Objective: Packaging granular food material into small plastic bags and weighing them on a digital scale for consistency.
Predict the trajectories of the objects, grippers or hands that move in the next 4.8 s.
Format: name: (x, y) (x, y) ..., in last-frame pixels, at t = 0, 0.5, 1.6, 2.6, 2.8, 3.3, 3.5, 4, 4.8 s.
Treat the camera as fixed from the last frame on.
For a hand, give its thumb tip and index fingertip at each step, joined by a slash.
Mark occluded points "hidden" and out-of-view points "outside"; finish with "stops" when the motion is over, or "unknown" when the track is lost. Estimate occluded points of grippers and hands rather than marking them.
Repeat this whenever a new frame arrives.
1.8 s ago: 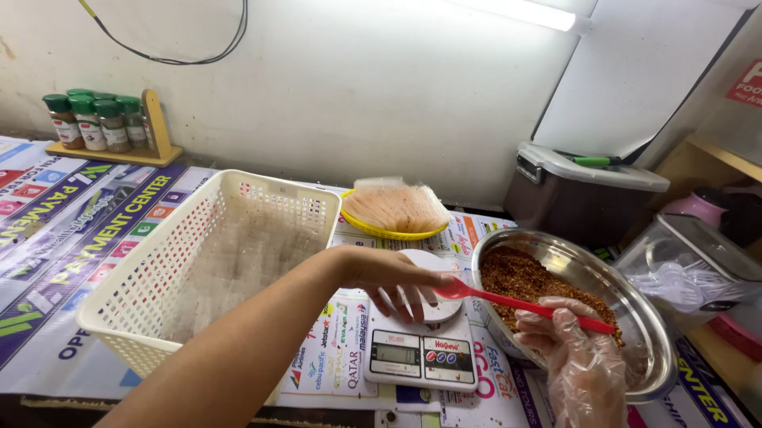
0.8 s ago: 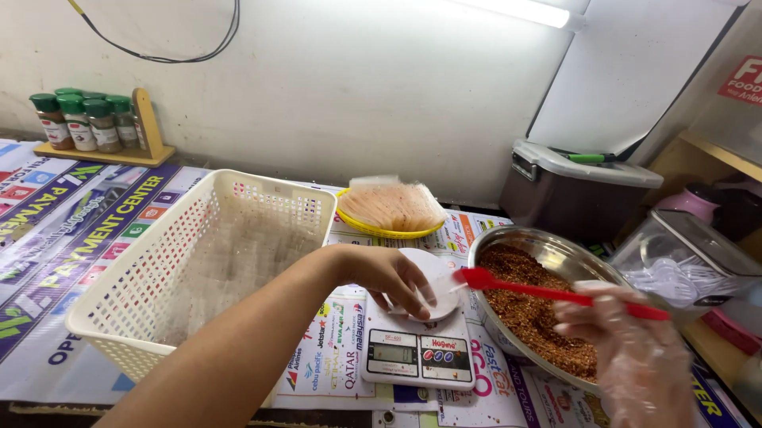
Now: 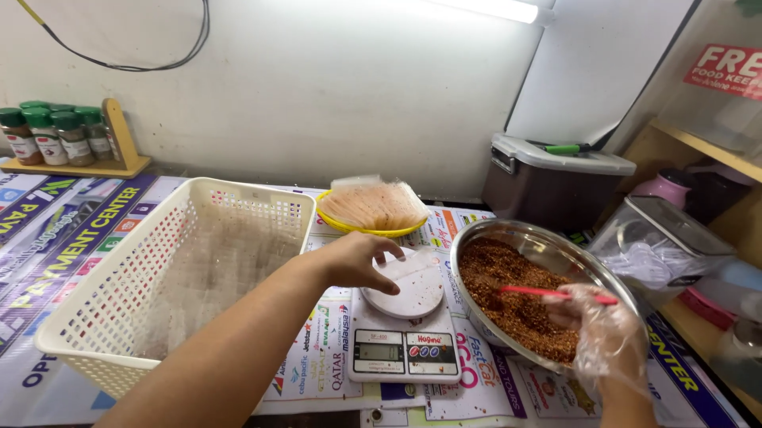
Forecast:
red plastic spoon: (548, 294) (571, 276) (554, 322) (537, 300) (570, 294) (543, 308) (558, 293) (509, 299) (541, 307)
left hand: (395, 294)/(401, 260) (400, 291)/(398, 262) (411, 283)/(396, 279) (403, 292)/(396, 282) (401, 297)/(397, 282) (400, 290)/(405, 264) (396, 291)/(404, 262) (399, 289)/(402, 261) (394, 284)/(400, 251)
right hand: (576, 291)/(568, 291) (584, 292)/(583, 281) (570, 332)/(562, 319) (554, 292)/(547, 293) (602, 291)/(591, 294) (565, 301)/(552, 304) (592, 286)/(573, 293) (522, 299)/(510, 319) (560, 311)/(551, 302)

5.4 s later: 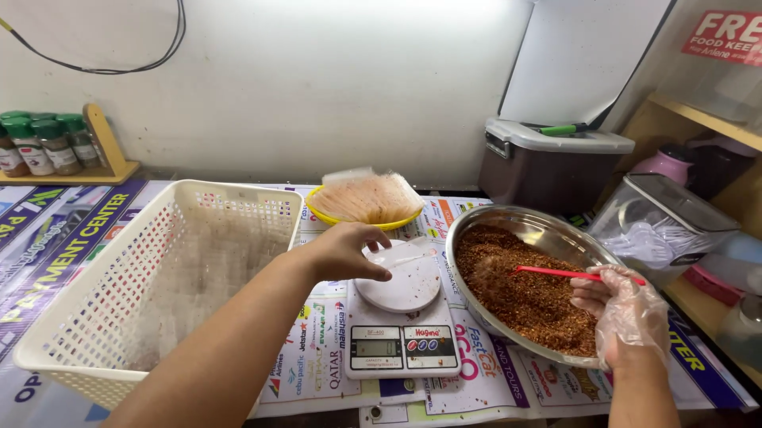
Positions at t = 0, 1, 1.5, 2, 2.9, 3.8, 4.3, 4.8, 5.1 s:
red plastic spoon: (567, 275) (533, 266) (459, 261) (447, 267) (518, 271) stops
small clear plastic bag: (404, 258) (401, 263) (398, 269) (389, 266) (392, 275) (405, 279) (403, 267) (381, 246) (381, 257)
left hand: (387, 279)/(389, 251) (386, 284)/(390, 256) (383, 286)/(396, 258) (371, 261)/(385, 250) (361, 272)/(374, 271) (376, 285)/(392, 278) (397, 276)/(413, 252) (378, 229)/(394, 191) (369, 233)/(386, 233)
right hand: (601, 272)/(591, 273) (582, 267)/(567, 264) (493, 269)/(477, 254) (477, 282)/(465, 267) (535, 278)/(524, 270) (525, 284)/(514, 271) stops

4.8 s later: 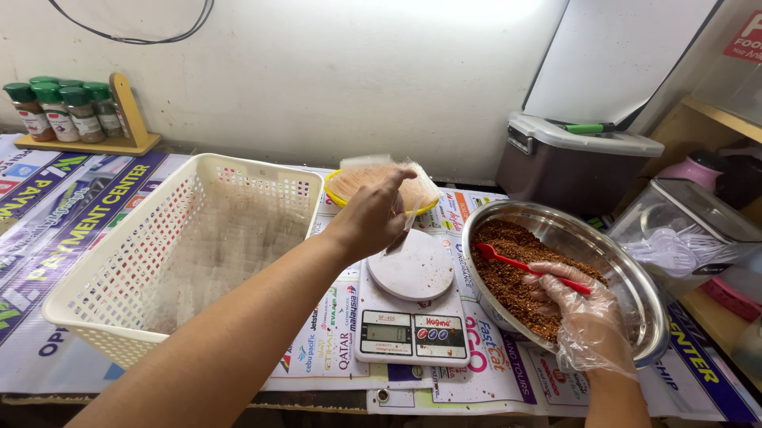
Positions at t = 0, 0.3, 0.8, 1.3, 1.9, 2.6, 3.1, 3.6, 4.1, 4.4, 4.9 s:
small clear plastic bag: (399, 233) (397, 244) (376, 240) (399, 235) (409, 235) (388, 244) (403, 241) (396, 242) (386, 256) (396, 270) (387, 293)
left hand: (397, 216)/(416, 178) (387, 219)/(404, 220) (394, 217)/(381, 219) (397, 217)/(421, 180) (397, 218)/(401, 220) (397, 222)/(399, 228) (400, 234)/(389, 234) (397, 237)/(383, 237) (411, 239)/(404, 244) (404, 274)/(409, 244) (385, 265)/(397, 250)

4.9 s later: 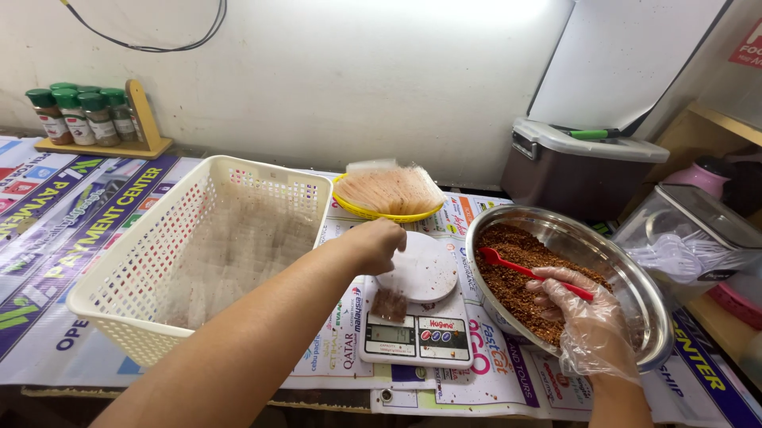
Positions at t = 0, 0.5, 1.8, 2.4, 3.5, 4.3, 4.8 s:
small clear plastic bag: (391, 294) (413, 235) (401, 245) (409, 227) (202, 293) hidden hidden
left hand: (389, 266)/(401, 252) (405, 224)/(405, 228) (397, 235)/(400, 237) (413, 216)/(410, 215) (186, 287)/(205, 276) (367, 191)/(372, 194) (363, 192)/(370, 195)

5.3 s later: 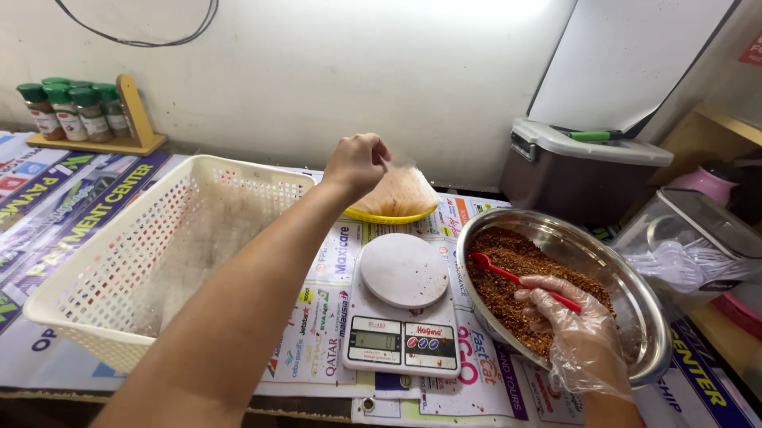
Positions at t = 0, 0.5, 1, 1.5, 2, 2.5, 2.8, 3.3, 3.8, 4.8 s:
red plastic spoon: (523, 283) (557, 276) (525, 287) (467, 293) (477, 306) (479, 311) (485, 311) (495, 306) (504, 304) (534, 288)
small clear plastic bag: (396, 166) (413, 239) (419, 244) (407, 269) (407, 278) (400, 294) (401, 292) (405, 283) (399, 283) (411, 253)
left hand: (374, 162)/(389, 163) (397, 242)/(402, 239) (398, 251)/(407, 237) (416, 277)/(420, 267) (403, 295)/(415, 264) (423, 280)/(414, 321) (428, 267)/(410, 313) (422, 277)/(402, 296) (413, 288)/(402, 290) (405, 262)/(404, 244)
right hand: (534, 294)/(524, 282) (579, 287)/(566, 274) (560, 308)/(540, 289) (484, 299)/(469, 291) (504, 314)/(487, 305) (518, 325)/(494, 311) (529, 319)/(505, 310) (534, 316)/(513, 304) (544, 314)/(527, 302) (554, 293)/(548, 283)

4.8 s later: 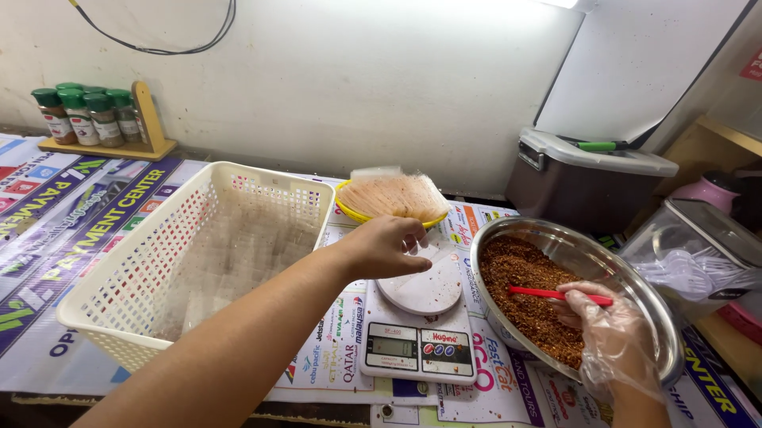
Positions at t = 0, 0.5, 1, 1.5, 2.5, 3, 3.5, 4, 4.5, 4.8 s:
red plastic spoon: (550, 294) (561, 295) (582, 282) (594, 277) (549, 274) (514, 270) (485, 266) (640, 308) (529, 357) (527, 354)
small clear plastic bag: (432, 258) (420, 255) (417, 256) (418, 260) (420, 260) (417, 266) (412, 265) (414, 283) stops
left hand: (427, 267)/(424, 249) (409, 263)/(413, 243) (404, 271)/(406, 251) (400, 278)/(407, 257) (401, 285)/(412, 261) (400, 290)/(415, 263) (395, 277)/(410, 248) (389, 270)/(399, 262) (387, 271)/(398, 271) (393, 270)/(400, 262)
right hand: (570, 298)/(565, 289) (587, 301)/(578, 295) (619, 298)/(604, 289) (630, 295)/(617, 287) (601, 282)/(576, 276) (562, 272)/(540, 271) (511, 276)/(497, 262) (669, 333)/(639, 340) (567, 373)/(557, 361) (556, 378)/(550, 360)

